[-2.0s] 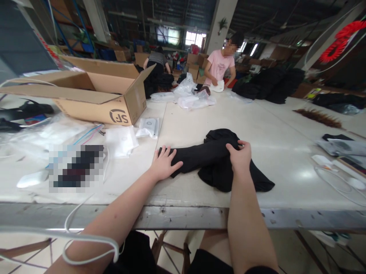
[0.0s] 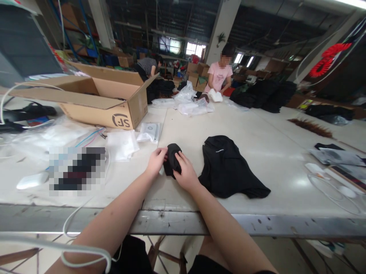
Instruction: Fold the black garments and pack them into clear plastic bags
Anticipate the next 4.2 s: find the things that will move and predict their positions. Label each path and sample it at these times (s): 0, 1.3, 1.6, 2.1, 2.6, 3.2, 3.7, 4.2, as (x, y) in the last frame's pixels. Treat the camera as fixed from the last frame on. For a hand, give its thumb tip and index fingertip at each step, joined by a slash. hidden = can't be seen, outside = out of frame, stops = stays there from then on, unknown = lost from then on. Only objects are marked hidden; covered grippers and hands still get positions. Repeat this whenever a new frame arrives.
black garment: (172, 158) (172, 161) (170, 159) (178, 157) (190, 158) (191, 172) (185, 176) (185, 174)
clear plastic bag: (122, 144) (122, 144) (122, 144) (123, 143) (146, 159) (157, 157) (161, 159) (167, 162)
left hand: (166, 148)/(168, 151) (177, 167)/(179, 152) (174, 160)/(176, 151) (138, 148)/(135, 145) (162, 168)/(161, 161) (168, 162)/(166, 165) unknown
right hand: (176, 170)/(175, 154) (167, 168)/(170, 151) (164, 159)/(165, 149) (173, 165)/(174, 152) (187, 169)/(190, 149) (186, 169)/(189, 163) (185, 172)/(181, 162) (184, 172)/(180, 161)

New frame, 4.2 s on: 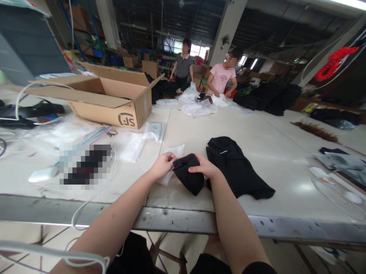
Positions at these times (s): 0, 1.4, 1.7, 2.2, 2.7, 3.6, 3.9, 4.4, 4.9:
black garment: (189, 173) (186, 171) (185, 168) (184, 165) (182, 163) (187, 157) stops
clear plastic bag: (171, 161) (176, 150) (177, 149) (176, 148) (179, 147) (184, 146) (187, 147) stops
left hand: (178, 160)/(176, 163) (174, 160)/(177, 157) (174, 163)/(179, 160) (177, 161)/(179, 158) (170, 162)/(174, 157) (172, 160)/(177, 158) (183, 163)/(185, 162) (176, 160)/(179, 157) (179, 163)/(182, 161)
right hand: (188, 171)/(184, 161) (183, 165)/(181, 160) (183, 157)/(183, 156) (179, 164)/(179, 156) (182, 160)/(182, 156) (184, 154)/(188, 149) (187, 152)/(188, 151) (185, 153)/(184, 153) (185, 154)/(186, 153)

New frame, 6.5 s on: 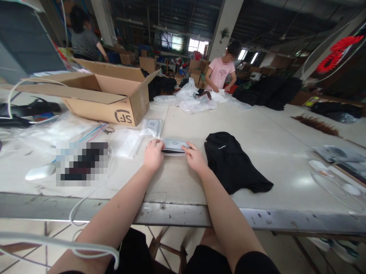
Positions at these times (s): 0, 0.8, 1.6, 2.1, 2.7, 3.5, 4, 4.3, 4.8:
black garment: (174, 148) (177, 150) (177, 151) (171, 146) (165, 148) (172, 147) (173, 146) (177, 146) (187, 159)
clear plastic bag: (174, 145) (176, 148) (174, 148) (168, 144) (164, 147) (171, 146) (173, 146) (177, 146) (187, 159)
left hand: (159, 152)/(165, 150) (170, 155)/(174, 150) (172, 153)/(174, 149) (173, 153)/(173, 151) (176, 156)/(175, 157) (171, 153)/(170, 154) (166, 150)/(166, 151) (164, 149)/(164, 149) (177, 166)/(175, 167)
right hand: (187, 153)/(181, 148) (185, 151)/(182, 147) (178, 155)/(180, 150) (182, 153)/(177, 153) (179, 156)/(174, 158) (183, 153)/(180, 154) (189, 149)/(186, 150) (196, 146)/(194, 147) (202, 145)/(199, 143)

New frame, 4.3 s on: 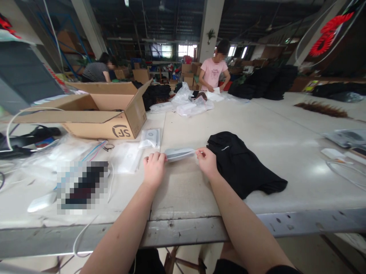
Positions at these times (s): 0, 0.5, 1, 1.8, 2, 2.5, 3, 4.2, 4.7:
black garment: (178, 155) (190, 167) (190, 165) (189, 178) (191, 176) (180, 169) (186, 168) (177, 161) (177, 154)
clear plastic bag: (178, 155) (190, 167) (190, 165) (189, 178) (191, 176) (180, 169) (186, 168) (177, 161) (177, 154)
left hand: (165, 159)/(165, 160) (181, 176)/(179, 177) (183, 170)/(182, 157) (186, 173)/(189, 160) (189, 175)/(190, 161) (173, 161)/(177, 159) (187, 168)/(186, 156) (156, 136)/(150, 131) (165, 142)/(165, 136)
right hand: (197, 151)/(196, 152) (204, 151)/(200, 148) (182, 163)/(182, 154) (190, 156)/(191, 151) (186, 157)/(192, 153) (176, 166)/(180, 154) (184, 163)/(184, 151) (175, 166)/(179, 155) (177, 164)/(184, 154)

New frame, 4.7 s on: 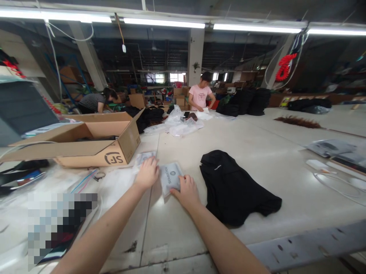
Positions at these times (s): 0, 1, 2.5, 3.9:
black garment: (171, 178) (164, 160) stops
clear plastic bag: (171, 178) (164, 160) stops
black garment: (234, 189) (234, 189) (188, 222) (164, 198)
left hand: (159, 167)/(159, 160) (166, 173)/(163, 166) (161, 202)/(166, 186) (157, 212)/(160, 197)
right hand: (171, 189)/(178, 178) (181, 185)/(180, 183) (198, 179)/(195, 167) (189, 203)/(188, 193)

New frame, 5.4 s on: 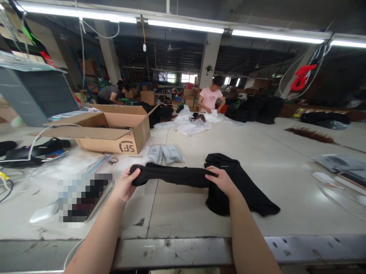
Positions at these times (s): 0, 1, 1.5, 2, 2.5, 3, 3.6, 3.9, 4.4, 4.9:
black garment: (173, 175) (178, 183) (193, 178) (176, 178) (176, 178) (184, 177) (178, 174) (177, 177) (175, 183) (180, 184)
left hand: (143, 170)/(145, 168) (159, 184)/(159, 175) (161, 181)/(160, 173) (156, 184)/(161, 175) (158, 179)/(162, 174) (171, 182)/(170, 177) (175, 191)/(179, 188) (164, 178)/(166, 172) (171, 181)/(168, 173) (182, 191)/(174, 175)
right hand: (206, 176)/(204, 177) (208, 176)/(212, 181) (223, 172)/(224, 172) (202, 167)/(201, 165) (186, 181)/(190, 175) (195, 176)/(199, 170) (181, 186)/(176, 175) (177, 194)/(172, 184) (179, 180)/(184, 175) (185, 183)/(185, 174)

